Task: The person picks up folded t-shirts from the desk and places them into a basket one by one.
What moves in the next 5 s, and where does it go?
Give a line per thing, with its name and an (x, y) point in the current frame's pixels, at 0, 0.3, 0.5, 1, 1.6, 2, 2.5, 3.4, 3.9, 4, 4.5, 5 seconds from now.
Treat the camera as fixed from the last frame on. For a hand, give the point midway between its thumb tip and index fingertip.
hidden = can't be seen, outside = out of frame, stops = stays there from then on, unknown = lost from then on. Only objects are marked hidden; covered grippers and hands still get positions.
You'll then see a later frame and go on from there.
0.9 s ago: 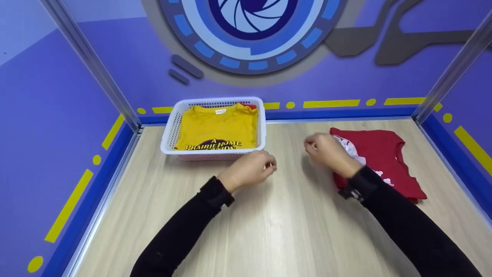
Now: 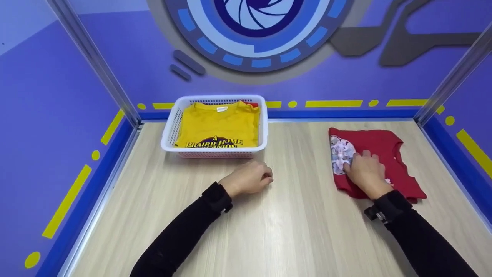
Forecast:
folded red t-shirt with floral print: (374, 163) (360, 161) (354, 160) (349, 161) (336, 157) (314, 150) (299, 152) (301, 163) (301, 179) (301, 181) stops
left hand: (274, 183) (283, 177) (294, 170) (319, 156) (305, 160) (292, 163) (282, 170) (280, 163) (277, 178) (277, 180) (273, 160) (272, 157)
right hand: (353, 166) (344, 167) (337, 168) (343, 172) (337, 169) (322, 158) (310, 154) (316, 159) (318, 174) (319, 176) (323, 155) (327, 158)

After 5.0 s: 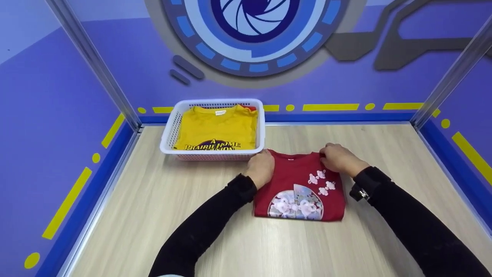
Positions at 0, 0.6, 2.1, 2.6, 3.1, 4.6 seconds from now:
folded red t-shirt with floral print: (298, 185) (301, 188) (276, 153) (225, 139) (206, 131) (219, 127)
left hand: (269, 160) (274, 165) (244, 134) (193, 120) (177, 107) (191, 108)
right hand: (323, 161) (325, 161) (318, 129) (264, 117) (242, 101) (250, 108)

